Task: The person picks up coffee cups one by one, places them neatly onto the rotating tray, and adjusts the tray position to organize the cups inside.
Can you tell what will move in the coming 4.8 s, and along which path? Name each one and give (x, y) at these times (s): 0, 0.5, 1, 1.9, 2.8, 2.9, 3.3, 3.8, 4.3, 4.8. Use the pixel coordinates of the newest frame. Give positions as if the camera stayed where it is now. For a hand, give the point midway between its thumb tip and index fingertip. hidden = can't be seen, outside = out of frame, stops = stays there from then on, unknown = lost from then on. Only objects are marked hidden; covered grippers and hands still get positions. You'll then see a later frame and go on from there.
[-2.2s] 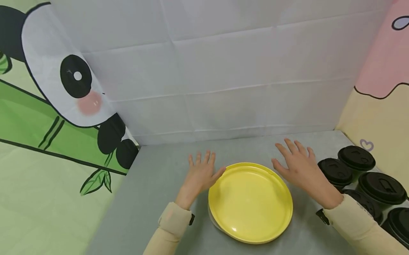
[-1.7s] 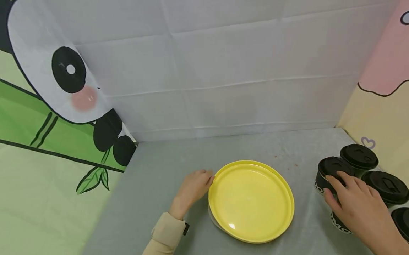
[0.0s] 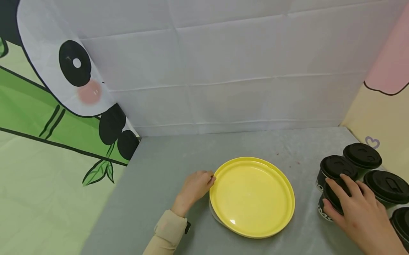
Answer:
small black lidded coffee cup: (337, 200) (325, 194) (319, 189) (292, 191) (272, 204) (272, 204) (270, 204) stops
left hand: (207, 181) (207, 182) (207, 182) (208, 182) (209, 183) (209, 183) (209, 184) (208, 183) (211, 173) (211, 174)
right hand: (316, 188) (304, 184) (292, 180) (265, 186) (248, 200) (248, 202) (247, 203) (244, 201) stops

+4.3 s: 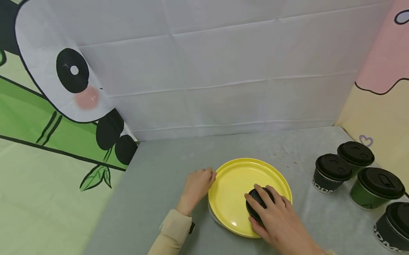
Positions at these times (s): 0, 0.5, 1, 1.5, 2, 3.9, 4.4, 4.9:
small black lidded coffee cup: (261, 207) (262, 207) (265, 205) (271, 202) (277, 197) (281, 173) stops
black lidded coffee cup: (392, 227) (392, 227) (392, 227) (392, 227) (392, 227) hidden hidden (399, 214)
left hand: (207, 177) (207, 178) (204, 182) (202, 189) (202, 201) (220, 215) (210, 173) (213, 167)
right hand: (238, 205) (239, 204) (248, 199) (257, 196) (265, 194) unknown

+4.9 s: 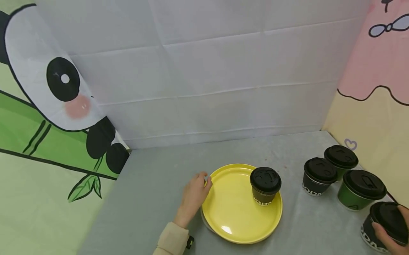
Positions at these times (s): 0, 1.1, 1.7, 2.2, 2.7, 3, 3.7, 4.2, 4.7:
black lidded coffee cup: (383, 227) (303, 202) (275, 209) (262, 212) (257, 216) (256, 216) (256, 213) (258, 210) (262, 209)
left hand: (203, 177) (203, 180) (203, 180) (204, 181) (203, 182) (203, 181) (202, 183) (200, 188) (198, 194)
right hand: (388, 212) (293, 195) (262, 205) (249, 210) (244, 215) (243, 215) (243, 211) (247, 208) (257, 202)

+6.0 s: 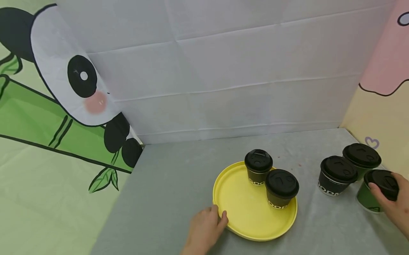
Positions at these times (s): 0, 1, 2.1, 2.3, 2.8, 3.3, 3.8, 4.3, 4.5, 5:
green lidded coffee cup: (378, 191) (381, 191) (350, 193) (331, 193) (297, 198) (282, 203) (281, 206) (280, 206) (282, 205) (283, 205)
left hand: (215, 216) (217, 213) (209, 183) stops
right hand: (376, 177) (381, 178) (340, 185) (319, 186) (284, 192) (268, 198) (266, 203) (264, 203) (264, 202) (267, 200)

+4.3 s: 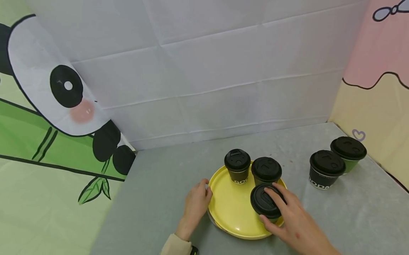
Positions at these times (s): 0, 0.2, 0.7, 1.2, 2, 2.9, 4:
green lidded coffee cup: (268, 203) (269, 204) (272, 203) (272, 202) (265, 188) stops
black lidded coffee cup: (326, 169) (326, 169) (326, 169) (326, 169) (326, 169) (322, 172) (322, 184)
left hand: (204, 185) (204, 185) (203, 186) (203, 190) (203, 200) (209, 218) (199, 201)
right hand: (256, 202) (255, 200) (258, 199) (264, 193) (320, 164) (316, 166) (316, 177)

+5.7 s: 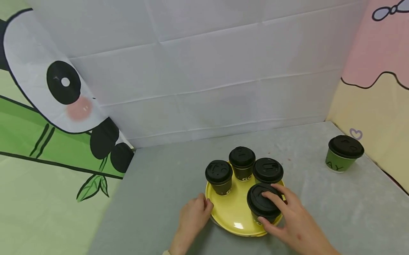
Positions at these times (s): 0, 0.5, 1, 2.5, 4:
black lidded coffee cup: (264, 204) (262, 204) (261, 205) (269, 184) (269, 184)
green lidded coffee cup: (343, 154) (343, 154) (343, 154) (339, 151) (321, 182)
left hand: (201, 204) (201, 202) (201, 192) (207, 213) (201, 189)
right hand: (253, 206) (252, 206) (252, 205) (328, 140) (309, 176)

